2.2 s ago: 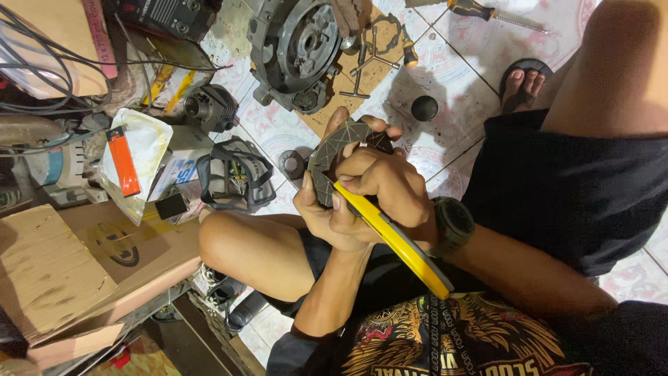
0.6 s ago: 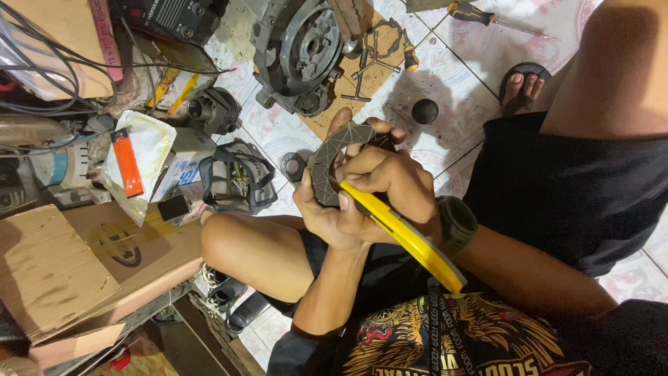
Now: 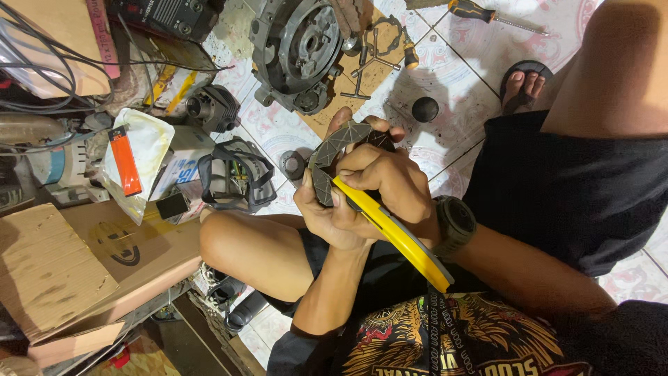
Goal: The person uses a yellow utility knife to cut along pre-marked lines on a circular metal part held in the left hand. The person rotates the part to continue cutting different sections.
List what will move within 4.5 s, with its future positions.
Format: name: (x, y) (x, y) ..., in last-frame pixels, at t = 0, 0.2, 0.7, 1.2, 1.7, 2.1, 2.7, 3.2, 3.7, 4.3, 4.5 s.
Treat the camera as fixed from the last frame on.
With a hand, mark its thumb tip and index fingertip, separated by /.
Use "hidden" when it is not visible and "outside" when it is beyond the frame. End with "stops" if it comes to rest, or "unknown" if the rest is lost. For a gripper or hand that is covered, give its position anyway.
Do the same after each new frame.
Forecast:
right hand: (337, 202)/(352, 185) (337, 203)/(352, 184) (340, 201)/(355, 186) (339, 202)/(354, 185) (341, 194)/(356, 187) (343, 196)/(356, 192) (343, 195)/(359, 196) (342, 198)/(359, 189) (344, 197)/(359, 192) (350, 193)/(367, 182) (356, 192)/(373, 175)

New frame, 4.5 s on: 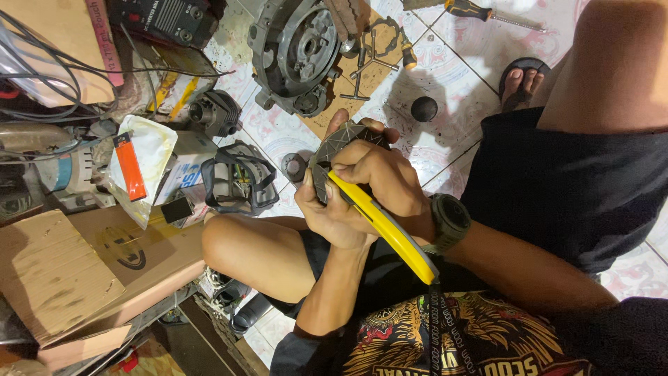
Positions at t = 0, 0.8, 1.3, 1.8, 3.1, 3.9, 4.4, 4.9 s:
yellow utility knife: (383, 221) (435, 146) (455, 114) (489, 99) (428, 210) (419, 182) (417, 182) (414, 194)
dark grooved metal ring: (351, 165) (359, 163) (375, 165) (389, 158) (358, 172) stops
left hand: (313, 183)/(345, 121) (308, 164)/(337, 121) (316, 156)/(346, 135) (333, 168)/(350, 134) (303, 162)/(358, 120) (302, 163)/(350, 120) (303, 163)/(351, 126) (307, 164)/(350, 128)
right hand: (348, 191)/(365, 174) (365, 116)/(383, 95) (371, 114)/(381, 93) (391, 100)/(400, 84) (359, 193)/(369, 173) (348, 193)/(358, 166) (345, 193)/(358, 167) (344, 199)/(357, 174)

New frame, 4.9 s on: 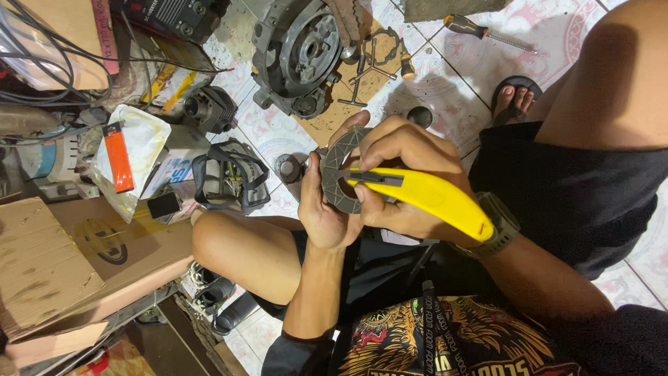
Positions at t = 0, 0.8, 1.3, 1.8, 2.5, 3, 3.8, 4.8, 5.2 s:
yellow utility knife: (423, 192) (421, 199) (439, 198) (428, 205) (442, 207) (427, 207) (418, 217) (416, 230) (419, 220)
left hand: (314, 160)/(358, 128) (318, 160)/(361, 128) (314, 158)/(367, 128) (316, 156)/(370, 131) (318, 158)/(372, 133) (316, 155)/(372, 130) (317, 158)/(370, 133) (314, 161)/(368, 132) (322, 163)/(374, 137)
right hand: (355, 193)/(367, 171) (354, 200)/(366, 176) (368, 201)/(375, 170) (362, 199)/(366, 177) (370, 204)/(373, 183) (366, 201)/(365, 178) (365, 209)/(363, 182) (361, 211)/(362, 188) (367, 203)/(366, 181)

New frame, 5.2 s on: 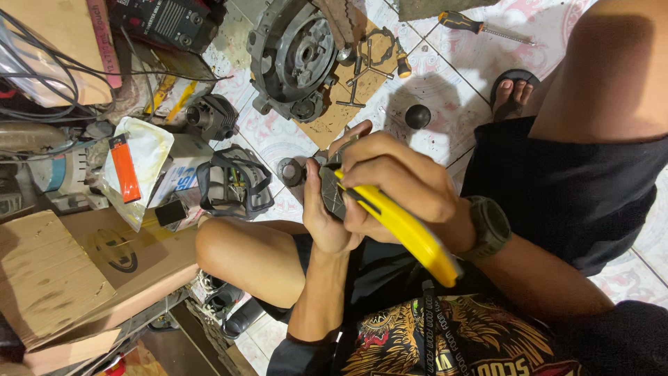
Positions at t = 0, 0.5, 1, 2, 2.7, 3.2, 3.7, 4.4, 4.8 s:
yellow utility knife: (403, 221) (415, 159) (414, 123) (375, 64) outside outside outside outside outside
dark grooved metal ring: (355, 178) (362, 179) (348, 148) (270, 129) (262, 127) (257, 132) (247, 125) (261, 113) (263, 104)
left hand: (312, 167)/(362, 139) (303, 162)/(355, 134) (263, 147)/(301, 127) (204, 133)/(260, 75) (194, 119)/(285, 79) (189, 126)/(280, 90) (179, 125)/(275, 99) (197, 110)/(274, 117) (201, 106)/(271, 132)
right hand: (350, 207)/(351, 185) (370, 138)/(377, 109) (350, 101)/(363, 81) (290, 22)/outside (212, 34)/outside (198, 48)/(196, 10) (177, 37)/(181, 3) (185, 21)/outside (188, 4)/outside

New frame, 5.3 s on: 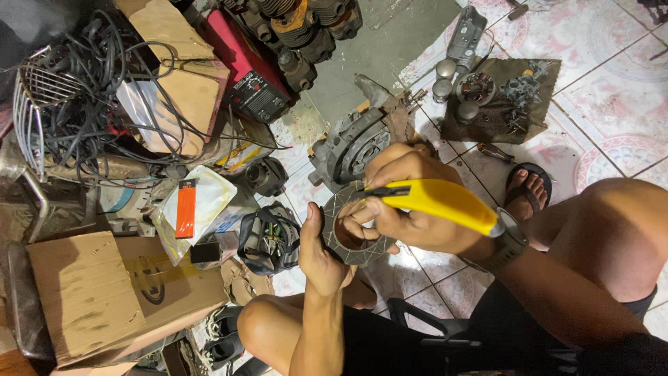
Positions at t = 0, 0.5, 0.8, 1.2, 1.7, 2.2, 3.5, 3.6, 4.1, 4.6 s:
yellow utility knife: (436, 198) (438, 201) (432, 218) (450, 196) (442, 202) (453, 191) (416, 241) (421, 237) (424, 237) (420, 241)
dark grooved metal ring: (359, 223) (359, 227) (360, 230) (359, 224) (360, 224) (358, 221) (359, 206) (358, 208) (364, 207) (366, 205)
left hand: (312, 214)/(362, 248) (311, 215)/(378, 210) (314, 214)/(364, 241) (308, 212)/(379, 208) (312, 211)/(378, 228) (310, 210)/(373, 216) (315, 223)/(356, 167) (315, 223)/(355, 167) (355, 230)/(331, 199) (359, 230)/(327, 223)
right hand: (369, 210)/(377, 187) (372, 205)/(385, 186) (367, 227)/(376, 203) (381, 204)/(384, 185) (375, 204)/(384, 182) (380, 209)/(381, 190) (355, 229)/(362, 210) (357, 228)/(364, 209) (350, 229)/(363, 215) (348, 233)/(360, 218)

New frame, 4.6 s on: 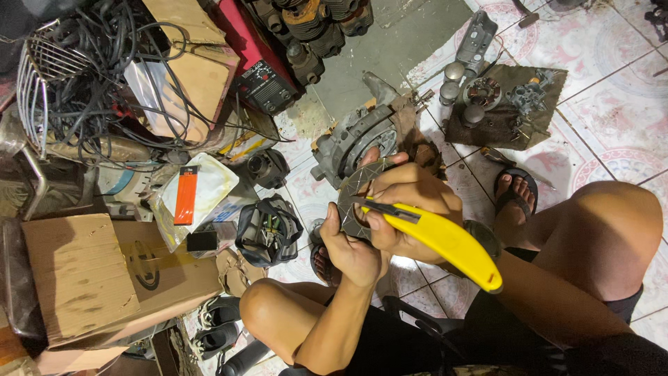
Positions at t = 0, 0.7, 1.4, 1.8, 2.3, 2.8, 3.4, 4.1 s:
yellow utility knife: (438, 233) (435, 179) (447, 169) (442, 170) (422, 181) (438, 199) (421, 207) (416, 219)
dark grooved metal ring: (374, 200) (377, 196) (386, 189) (382, 189) (378, 195) (362, 190) (361, 194) (361, 195)
left hand: (366, 224)/(334, 216) (325, 204)/(383, 174) (315, 182)/(337, 176) (352, 190)/(383, 197) (332, 191)/(375, 156) (323, 189)/(355, 148) (324, 197)/(353, 151) (323, 201)/(345, 157)
right hand: (366, 222)/(378, 208) (400, 155)/(410, 132) (405, 146)/(412, 129) (404, 145)/(410, 127) (389, 153)/(389, 133) (368, 195)/(385, 176) (363, 204)/(383, 192) (360, 213)/(377, 202)

